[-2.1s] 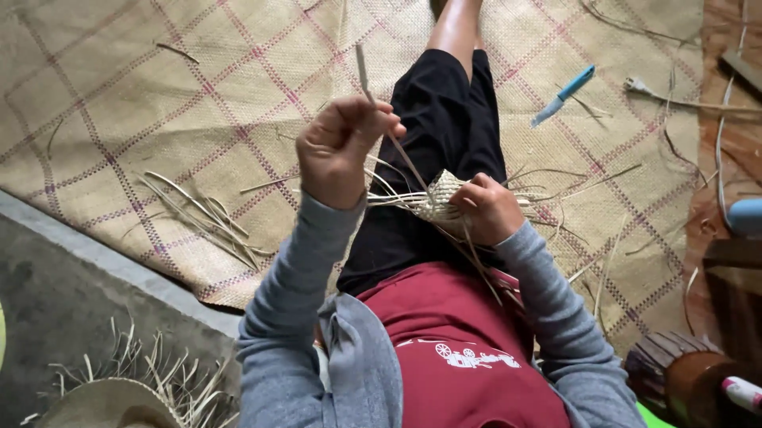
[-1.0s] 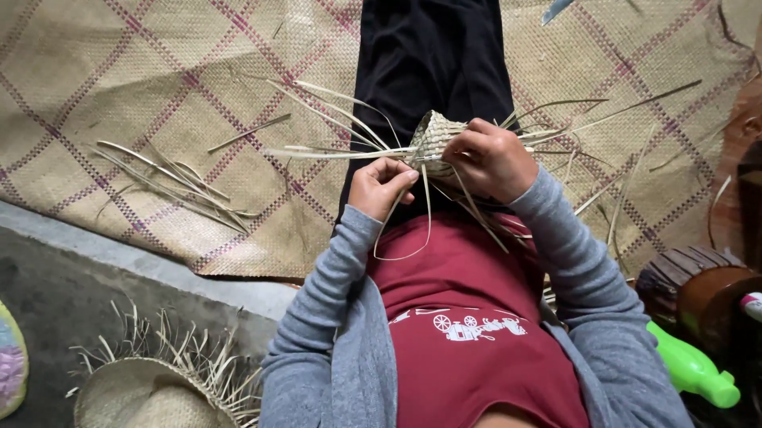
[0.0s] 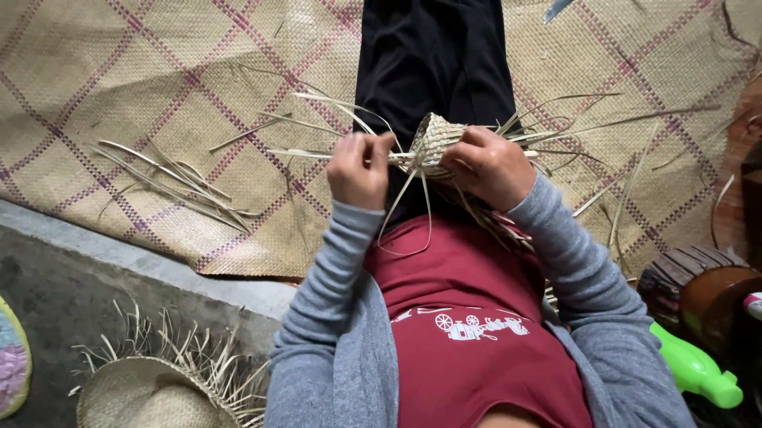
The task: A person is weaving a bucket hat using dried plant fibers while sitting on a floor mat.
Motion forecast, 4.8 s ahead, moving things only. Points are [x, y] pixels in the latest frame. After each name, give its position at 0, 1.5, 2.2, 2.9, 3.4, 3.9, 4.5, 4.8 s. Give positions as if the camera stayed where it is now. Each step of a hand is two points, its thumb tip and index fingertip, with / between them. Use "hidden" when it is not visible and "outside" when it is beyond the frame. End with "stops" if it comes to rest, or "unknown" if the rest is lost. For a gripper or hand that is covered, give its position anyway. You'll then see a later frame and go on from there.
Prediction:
small woven straw hat piece with loose strands: [442, 145] [453, 165] [442, 171] [433, 183] [431, 179] [433, 179] [441, 182] [441, 182]
left hand: [393, 136]/[388, 148] [413, 178]/[412, 180] [417, 185]/[416, 186] [424, 212]/[416, 194] [429, 211]/[419, 194] [429, 208]/[419, 193] stops
right hand: [450, 163]/[450, 162] [592, 123]/[587, 121] [462, 171]/[456, 169] [452, 170]/[464, 160] [442, 178]/[445, 173] [443, 184]/[452, 172] [468, 167]/[479, 159] [471, 170]/[478, 159]

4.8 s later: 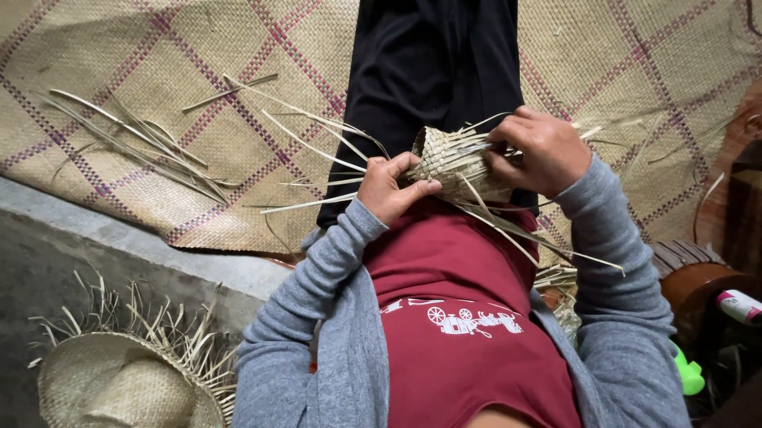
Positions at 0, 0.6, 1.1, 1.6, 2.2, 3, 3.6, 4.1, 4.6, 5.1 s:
thin metal weaving pin: hidden hidden hidden [462, 158] [456, 158] [445, 160] [443, 161] [447, 158] hidden hidden
left hand: [440, 187]/[428, 175] [440, 184]/[426, 176] [441, 182]/[427, 176] [441, 183]/[427, 176] [432, 174]/[430, 182] [423, 167]/[429, 180] stops
right hand: [490, 153]/[499, 142] [458, 164]/[465, 155] [459, 163]/[467, 156] [463, 164]/[470, 158] [460, 166]/[465, 158] [460, 170]/[466, 162] [455, 166]/[461, 156] [454, 162]/[462, 149] [457, 167]/[457, 171] [454, 160]/[461, 170]

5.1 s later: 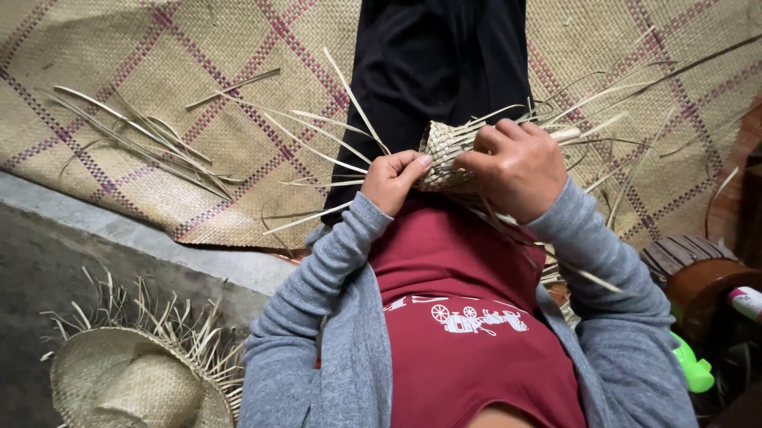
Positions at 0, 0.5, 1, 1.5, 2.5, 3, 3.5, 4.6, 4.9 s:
left hand: [427, 161]/[434, 171] [428, 163]/[434, 172] [427, 162]/[433, 172] [428, 161]/[432, 170] [438, 186]/[426, 183] [441, 181]/[430, 181] [438, 178]/[430, 160] [427, 165]/[427, 164] [434, 175]/[425, 143]
right hand: [461, 154]/[468, 164] [456, 156]/[463, 164] [454, 156]/[463, 161] [459, 156]/[460, 154] [462, 166]/[478, 153] stops

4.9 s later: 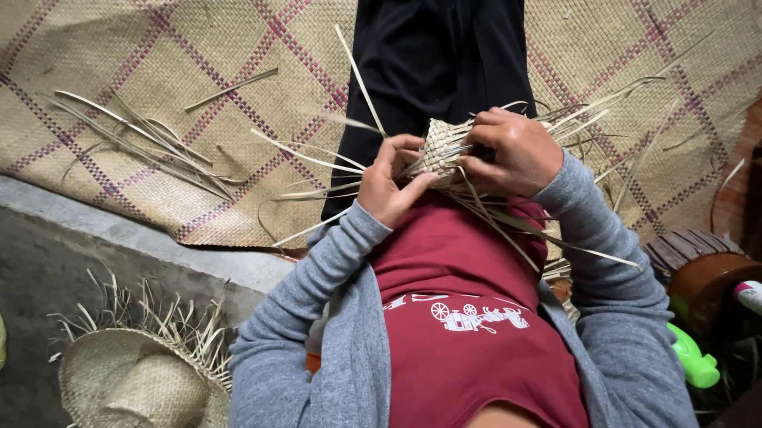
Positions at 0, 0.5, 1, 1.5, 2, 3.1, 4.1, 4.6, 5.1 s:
small woven straw hat piece with loose strands: [449, 153] [449, 153] [448, 156] [447, 158] [448, 156] [459, 153] [460, 156] [475, 161] [472, 162]
thin metal weaving pin: [457, 149] [457, 146] [452, 147] [450, 148] [448, 146] hidden [474, 250] [456, 221] [493, 245]
left hand: [431, 175]/[422, 144] [435, 176]/[414, 136] [429, 164]/[419, 133] [419, 159]/[415, 134] [430, 164]/[420, 139] [415, 181]/[407, 120] [417, 160]/[422, 167] [433, 171]/[428, 177] [421, 172]/[429, 173]
right hand: [466, 160]/[475, 151] [465, 160]/[476, 151] [465, 158]/[473, 147] [463, 160]/[471, 150] [462, 157]/[471, 147] [514, 187]/[543, 144] [504, 241]/[480, 226] [482, 229]/[470, 210] [525, 260]/[506, 235]

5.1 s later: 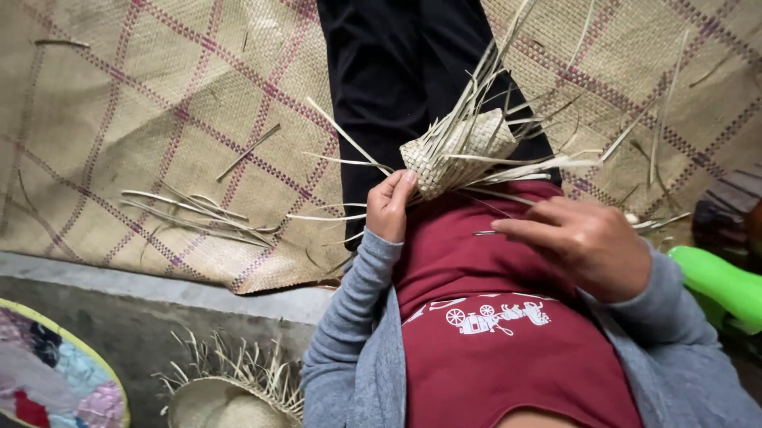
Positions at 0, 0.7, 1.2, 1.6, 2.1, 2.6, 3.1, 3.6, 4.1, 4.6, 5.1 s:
small woven straw hat piece with loose strands: [458, 153] [446, 172] [442, 173] [442, 175] [442, 176] [443, 177] [442, 178] [443, 180] [438, 183] stops
thin metal weaving pin: [487, 233] hidden hidden hidden hidden hidden hidden [454, 156] [440, 169] [439, 182] [437, 183]
left hand: [411, 179]/[421, 177] [426, 193]/[426, 191] [427, 193]/[430, 190] [426, 194]/[431, 189] [430, 198]/[433, 191] [432, 198]/[435, 191] [431, 196]/[435, 191] [421, 201]/[424, 196] [425, 199]/[426, 207] [423, 195]/[431, 208] [417, 197]/[423, 210]
right hand: [525, 240]/[497, 220] [462, 162]/[461, 167] [454, 158]/[462, 167] [457, 164]/[461, 168] [458, 168]/[462, 172] [458, 171]/[466, 173] [459, 169]/[471, 173] [456, 173]/[475, 156] [451, 180]/[467, 162] [465, 186]/[468, 174] [459, 184]/[465, 175]

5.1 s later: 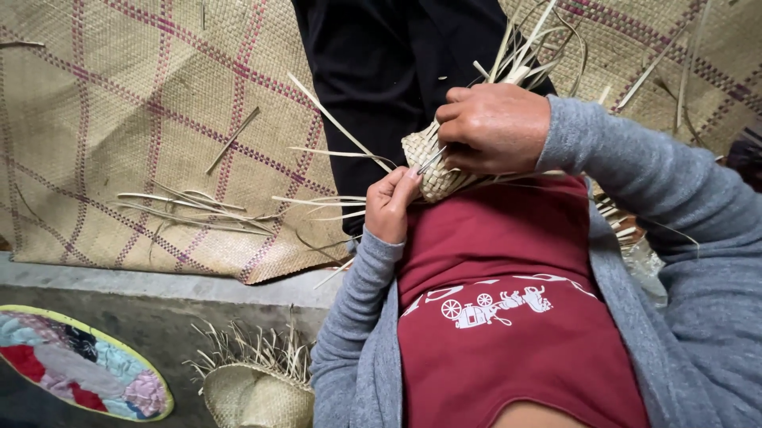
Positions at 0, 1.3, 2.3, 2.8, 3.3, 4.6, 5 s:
small woven straw hat piece with loose strands: [436, 162] [448, 111] stops
left hand: [414, 176]/[422, 189] [426, 173]/[419, 152] [422, 168]/[418, 159] [413, 162]/[414, 171] [430, 170]/[426, 179] [416, 168]/[420, 162] [415, 164]/[420, 165]
right hand: [457, 158]/[463, 146] [481, 146]/[458, 139] [481, 161]/[462, 160] [468, 163]/[450, 164] [462, 168]/[447, 165] [466, 170]/[444, 165] [469, 168]/[445, 163]

